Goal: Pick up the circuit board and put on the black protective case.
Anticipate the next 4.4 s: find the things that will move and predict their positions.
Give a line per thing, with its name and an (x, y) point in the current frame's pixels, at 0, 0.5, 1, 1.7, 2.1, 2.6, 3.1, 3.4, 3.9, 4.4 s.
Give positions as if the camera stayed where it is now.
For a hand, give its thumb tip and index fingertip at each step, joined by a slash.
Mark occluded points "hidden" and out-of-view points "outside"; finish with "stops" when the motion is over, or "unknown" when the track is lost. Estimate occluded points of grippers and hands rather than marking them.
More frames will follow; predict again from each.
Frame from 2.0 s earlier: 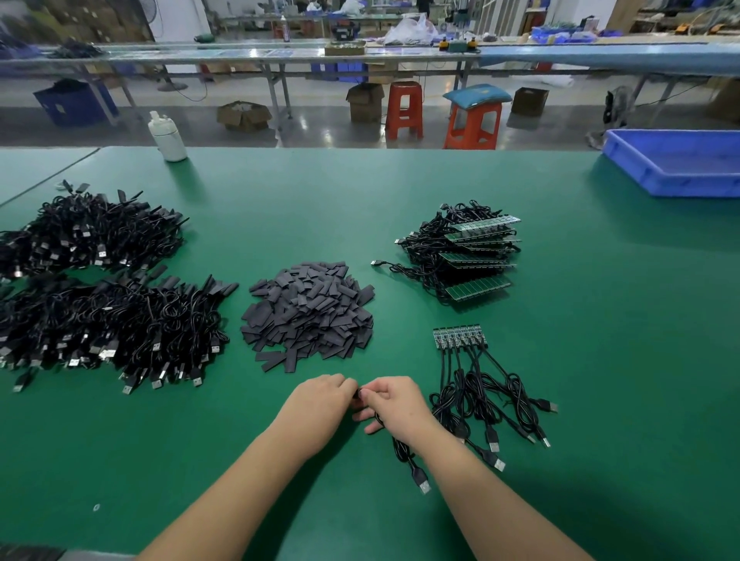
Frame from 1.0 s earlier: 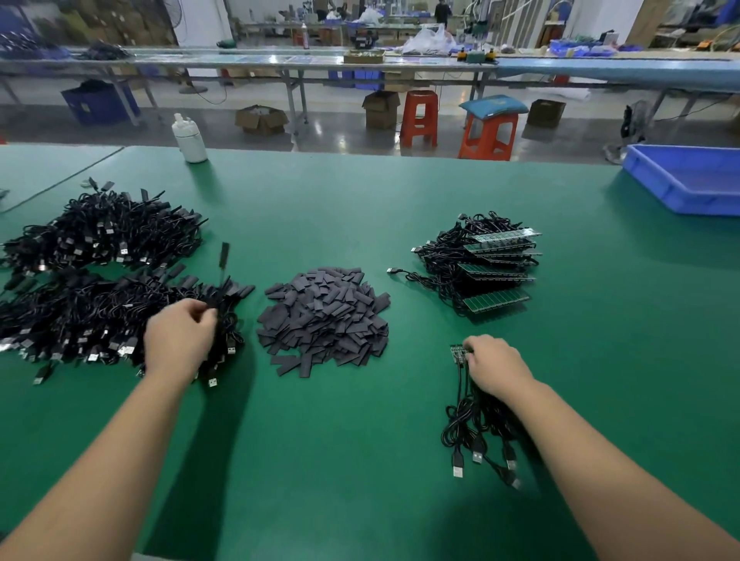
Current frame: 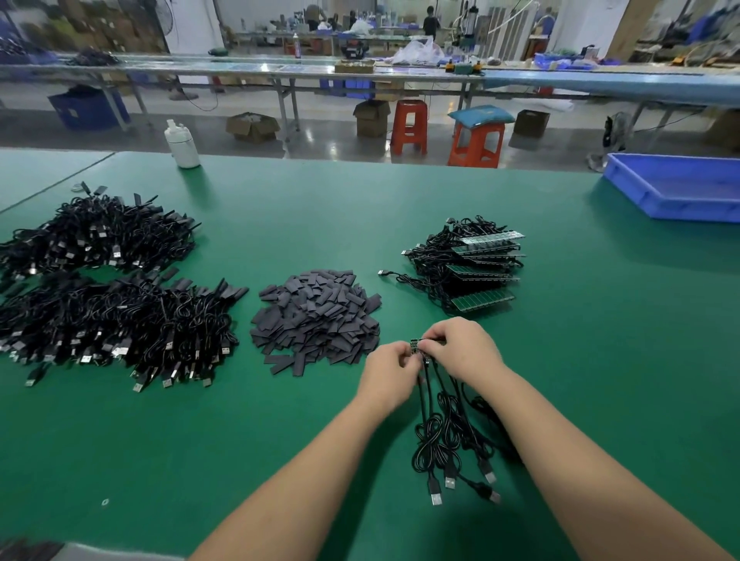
circuit board strip with black USB cables: (451, 416) (468, 416) (479, 401) stops
black USB cable with small circuit board: (424, 422) (419, 423) (394, 416) (399, 448) (405, 450) (406, 449) (407, 449) stops
black protective sleeve: hidden hidden hidden (292, 360) (333, 380) (340, 388) (342, 388) (342, 389) stops
left hand: (416, 356)/(410, 373) (392, 346)/(390, 366) (374, 336)/(370, 351) (306, 360)/(291, 366) (328, 381)/(335, 369) (335, 389)/(339, 381) (340, 393)/(342, 376) (340, 393)/(343, 377) (338, 391)/(347, 372) (338, 393)/(347, 384)
right hand: (421, 340)/(420, 345) (442, 332)/(440, 332) (383, 349)/(369, 354) (368, 387)/(364, 374) (374, 391)/(362, 382) (376, 394)/(362, 389) (373, 395)/(362, 395) (371, 396)/(359, 399) (369, 398)/(356, 405) (369, 401)/(360, 411)

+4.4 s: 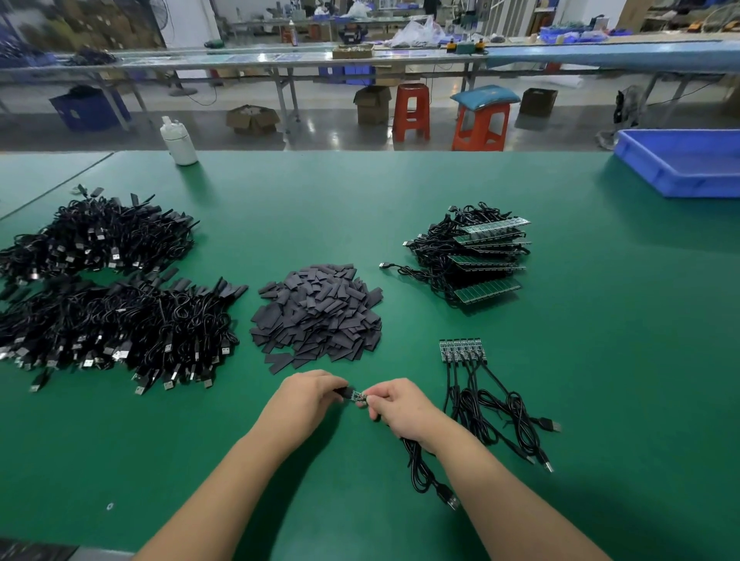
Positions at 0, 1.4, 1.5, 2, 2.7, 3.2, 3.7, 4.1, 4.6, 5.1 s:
circuit board strip with black USB cables: (483, 399) (483, 399) (483, 399) (483, 399) (468, 405) (460, 406) (463, 407) (459, 407) (473, 406) (479, 397)
black USB cable with small circuit board: (414, 451) (413, 458) (410, 457) (304, 364) hidden hidden hidden hidden hidden hidden
black USB cable with small circuit board: hidden hidden hidden hidden hidden (428, 410) (427, 410) (426, 411) (410, 420) (394, 411)
black protective sleeve: (345, 392) (370, 393) (366, 382) hidden hidden hidden hidden hidden hidden hidden
left hand: (339, 391)/(348, 382) (356, 396)/(365, 380) (358, 386)/(364, 343) (323, 351)/(326, 347) (242, 298)/(244, 293) (425, 344)/(427, 356) (427, 340)/(419, 359) (425, 337)/(423, 359) (401, 336)/(399, 359) (376, 330)/(382, 333)
right hand: (371, 398)/(362, 409) (374, 393)/(355, 398) (376, 390)/(358, 390) (404, 325)/(396, 323) (445, 333)/(442, 334) (428, 330)/(426, 334) (434, 327)/(429, 333) (434, 326)/(429, 331) (442, 322)/(442, 324) (392, 342)/(368, 364)

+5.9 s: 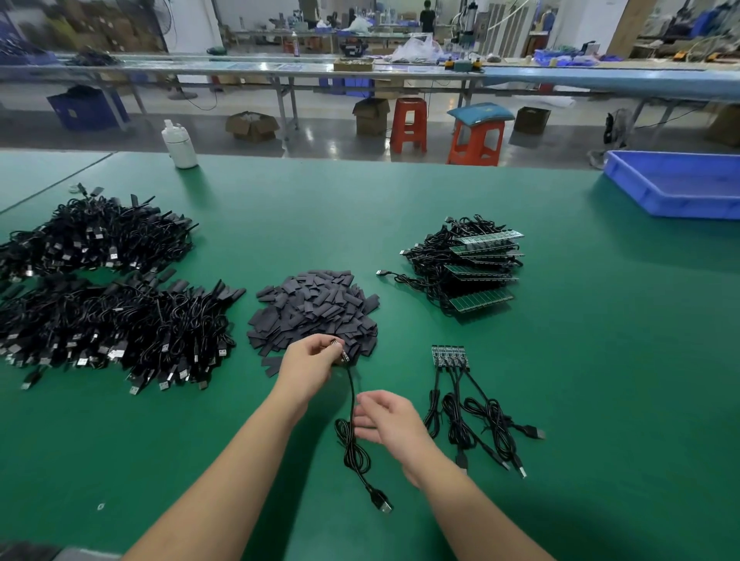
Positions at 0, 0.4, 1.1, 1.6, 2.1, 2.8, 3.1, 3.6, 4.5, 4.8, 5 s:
black USB cable with small circuit board: (350, 434) (350, 437) (391, 454) (392, 462) (395, 459) stops
black protective sleeve: hidden hidden hidden (280, 363) (352, 386) (349, 392) (348, 393) stops
left hand: (338, 345)/(345, 346) (348, 345)/(355, 346) (293, 353)/(286, 357) (282, 370)/(269, 371) (346, 385)/(355, 390) (345, 398)/(349, 385) (346, 400)/(352, 385) (347, 404)/(352, 388) (350, 396)/(352, 382) (346, 396)/(350, 384) (344, 397)/(348, 387)
right hand: (362, 398)/(355, 399) (414, 388)/(417, 412) (372, 386)/(361, 382) (371, 394)/(358, 389) (378, 391)/(365, 387) (383, 391)/(370, 389) (382, 393)/(370, 390) (379, 396)/(367, 396) stops

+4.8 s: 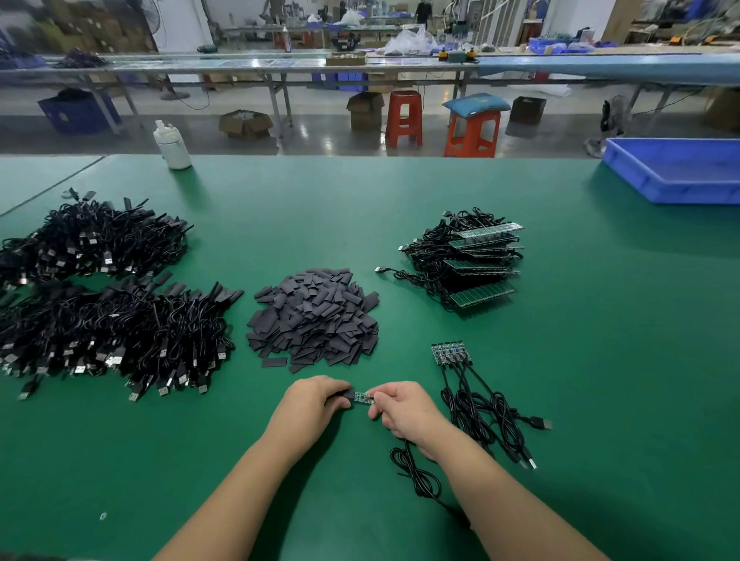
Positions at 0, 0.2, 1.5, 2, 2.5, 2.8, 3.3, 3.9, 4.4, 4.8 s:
circuit board strip with black USB cables: (473, 399) (473, 399) (473, 399) (473, 399) (473, 399) (473, 399) (473, 399) (473, 399) (468, 410) (473, 419)
black USB cable with small circuit board: (405, 458) (404, 458) (406, 459) (407, 462) (407, 463) (406, 464) (405, 460) (324, 397) (175, 325) hidden
black protective sleeve: (347, 394) (346, 396) (346, 400) (354, 404) (357, 405) (366, 405) (366, 383) hidden hidden hidden
left hand: (348, 396)/(352, 384) (347, 397)/(350, 386) (348, 406)/(351, 394) (354, 403)/(359, 393) (356, 403)/(363, 397) (368, 405)/(367, 398) (362, 387)/(362, 350) (333, 361)/(337, 353) (160, 325)/(172, 298) (199, 318)/(199, 276)
right hand: (379, 396)/(366, 396) (378, 397)/(365, 397) (377, 397)/(365, 399) (373, 400)/(361, 401) (370, 399)/(359, 405) (376, 400)/(360, 402) (379, 392)/(364, 395) (410, 346)/(399, 344) (448, 370)/(449, 340) (443, 364)/(447, 338)

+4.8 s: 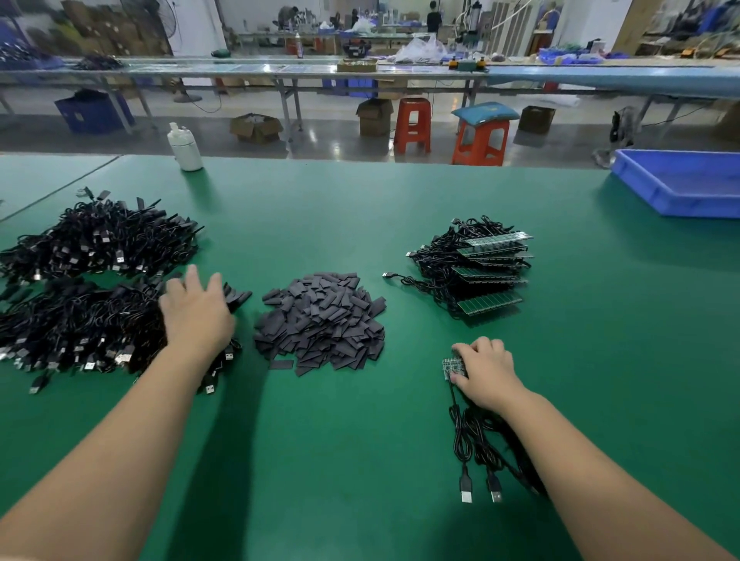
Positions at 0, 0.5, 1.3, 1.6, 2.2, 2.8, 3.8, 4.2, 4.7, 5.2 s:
circuit board strip with black USB cables: (479, 428) (477, 426) (490, 427) (495, 423) (490, 418) stops
black USB cable with small circuit board: hidden hidden (450, 433) (417, 424) (417, 436) (413, 439) (420, 448) (421, 449) (425, 452) (426, 454)
black protective sleeve: (281, 364) (281, 364) (281, 364) (281, 364) (281, 364) hidden (286, 389) (289, 393) (359, 399) (359, 392)
left hand: (208, 319)/(210, 277) (432, 367)/(424, 361) (430, 361)/(433, 374) (396, 358)/(401, 360) (390, 369)/(395, 374) (300, 369)/(296, 351) (300, 388)/(292, 387) (310, 393)/(297, 398) (360, 401)/(363, 388) (356, 395)/(361, 384)
right hand: (450, 371)/(454, 346) (446, 357)/(438, 358) (446, 352)/(443, 358) (476, 353)/(467, 334) (391, 377)/(385, 370) (394, 390)/(387, 379) (389, 401)/(379, 393) stops

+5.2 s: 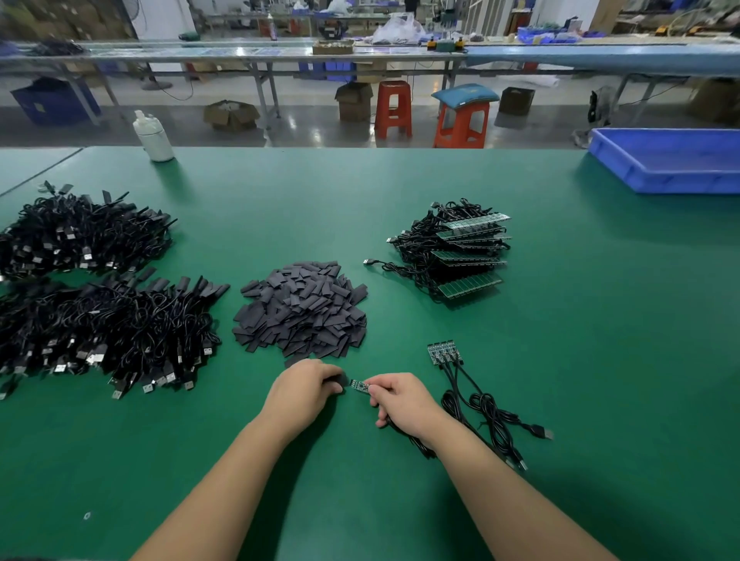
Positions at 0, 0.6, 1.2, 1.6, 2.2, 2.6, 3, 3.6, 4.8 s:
black USB cable with small circuit board: (409, 436) (410, 436) (411, 437) (410, 437) (409, 434) (408, 434) (409, 434) (407, 434) (152, 334)
black protective sleeve: (341, 379) (343, 383) (349, 387) (358, 389) (360, 384) (367, 384) (373, 384) (374, 377) hidden
left hand: (339, 383)/(344, 371) (343, 389)/(348, 376) (351, 392)/(357, 383) (354, 392)/(364, 387) (357, 384)/(364, 378) (368, 387)/(371, 378) (366, 385)/(366, 382) (369, 388)/(375, 350) (178, 326)/(141, 318)
right hand: (374, 386)/(363, 381) (374, 386)/(364, 382) (371, 388)/(362, 387) (370, 387)/(360, 388) (373, 385)/(362, 385) (379, 387)/(363, 388) (383, 386)/(364, 378) (378, 383)/(359, 383) (437, 362)/(440, 335)

